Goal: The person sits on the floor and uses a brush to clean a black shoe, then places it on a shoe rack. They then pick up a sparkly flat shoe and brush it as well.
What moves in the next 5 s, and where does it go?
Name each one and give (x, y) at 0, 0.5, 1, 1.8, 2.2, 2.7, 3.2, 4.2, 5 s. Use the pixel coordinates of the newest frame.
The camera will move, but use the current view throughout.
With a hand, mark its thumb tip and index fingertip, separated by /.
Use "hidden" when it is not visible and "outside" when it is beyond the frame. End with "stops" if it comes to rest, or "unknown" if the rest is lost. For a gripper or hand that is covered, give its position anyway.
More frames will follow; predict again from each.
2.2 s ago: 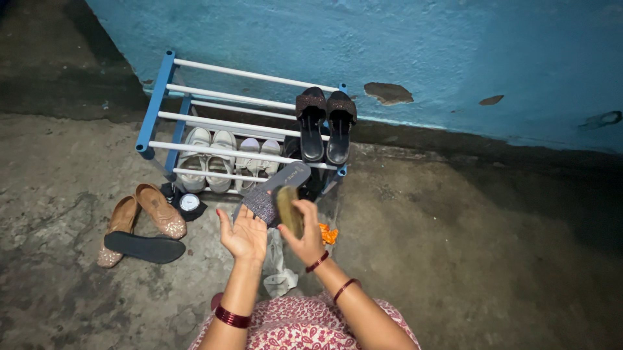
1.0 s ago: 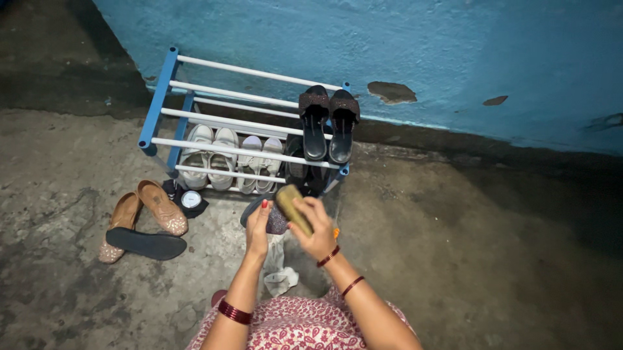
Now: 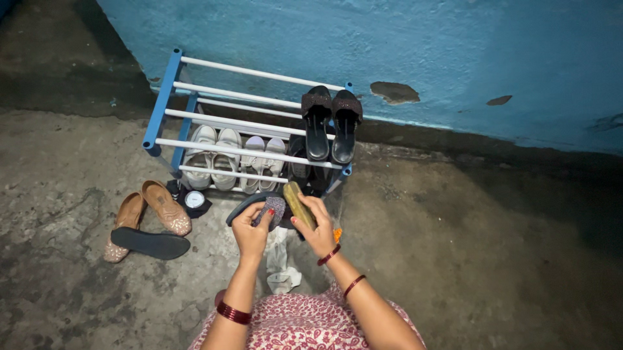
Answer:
grey slide sandal with sparkly strap: (276, 209) (275, 209) (279, 207) (284, 212) (290, 202) (279, 192) (271, 194) (269, 202) (272, 202)
wooden shoe brush: (299, 206) (298, 207) (314, 201) (307, 220) (320, 214) (308, 221) (312, 210) (293, 211) (303, 204)
left hand: (271, 211)/(270, 204) (270, 210)/(268, 203) (272, 211)/(270, 205) (285, 210)/(280, 201) (275, 208)/(277, 213) (249, 207)/(268, 199) (250, 206)/(260, 186) (279, 208)/(279, 191) (273, 207)/(274, 193)
right hand: (294, 220)/(300, 196) (292, 221)/(299, 198) (309, 212)/(320, 192) (306, 214)/(303, 211) (322, 205)/(314, 205) (311, 212)/(298, 200) (307, 206)/(314, 189) (288, 231)/(291, 204) (297, 221)/(305, 193)

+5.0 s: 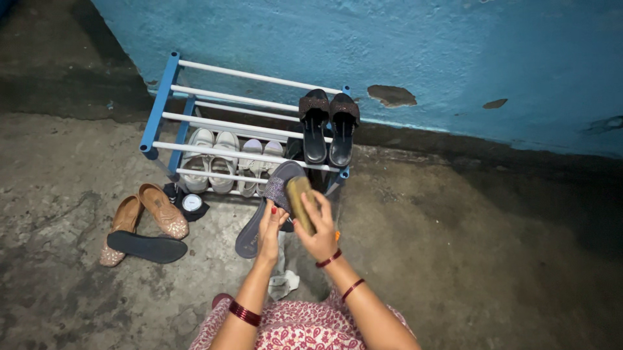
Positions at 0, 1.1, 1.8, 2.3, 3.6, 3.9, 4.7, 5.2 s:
grey slide sandal with sparkly strap: (272, 202) (267, 211) (250, 219) (256, 223) (244, 227) (248, 223) (278, 191) (272, 194)
wooden shoe brush: (302, 204) (307, 204) (298, 210) (307, 204) (294, 217) (310, 202) (286, 221) (288, 218)
left hand: (272, 208)/(273, 194) (284, 213)/(280, 203) (277, 213)/(272, 203) (292, 223)/(284, 220) (275, 226)/(278, 224) (282, 221)/(284, 214) (255, 204)/(275, 203) (247, 206)/(273, 198)
right hand: (296, 221)/(304, 194) (302, 221)/(310, 194) (300, 228)/(296, 202) (305, 221)/(309, 193) (296, 235)/(295, 207) (309, 219)/(313, 190) (289, 239)/(289, 211) (288, 236)/(293, 208)

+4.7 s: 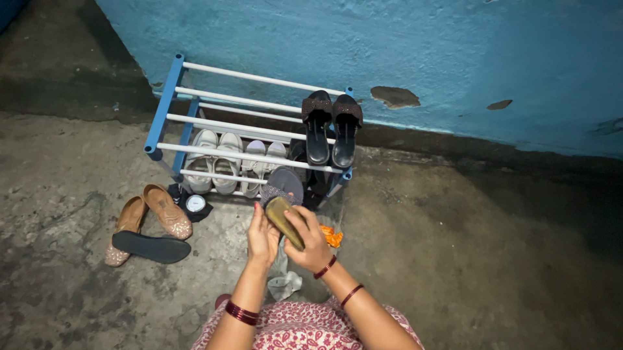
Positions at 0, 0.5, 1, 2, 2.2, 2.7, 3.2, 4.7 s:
wooden shoe brush: (285, 223) (287, 220) (292, 215) (313, 201) (287, 219) (294, 216) (298, 212) (310, 203)
left hand: (255, 206)/(274, 205) (246, 208)/(273, 200) (248, 208)/(276, 198) (251, 208)/(279, 199) (254, 207)/(282, 200) (262, 212)/(283, 205) (253, 208)/(283, 202) (270, 215)/(285, 208)
right hand: (288, 241)/(288, 213) (287, 238)/(292, 209) (292, 232)/(297, 204) (309, 215)/(320, 188) (288, 237)/(292, 209) (292, 231)/(299, 203) (296, 227)/(304, 200) (306, 218)/(316, 190)

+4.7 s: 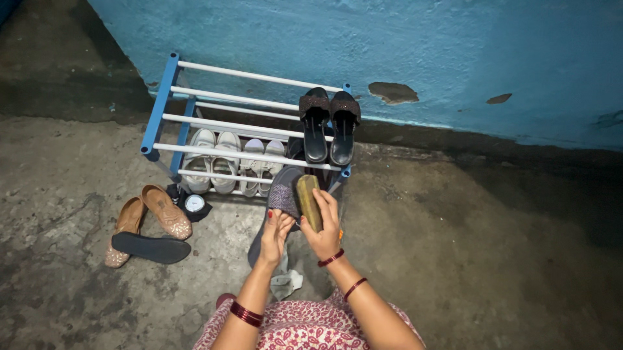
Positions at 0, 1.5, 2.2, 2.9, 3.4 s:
grey slide sandal with sparkly strap: (277, 204) (274, 202) (292, 210) (288, 220) (282, 213)
left hand: (269, 215)/(284, 207) (238, 209)/(271, 189) (277, 210)/(270, 201) (278, 211)/(278, 215) (261, 209)/(267, 207)
right hand: (304, 218)/(315, 190) (301, 221)/(298, 210) (301, 224)/(309, 213) (311, 212)/(308, 198) (309, 211)/(315, 189)

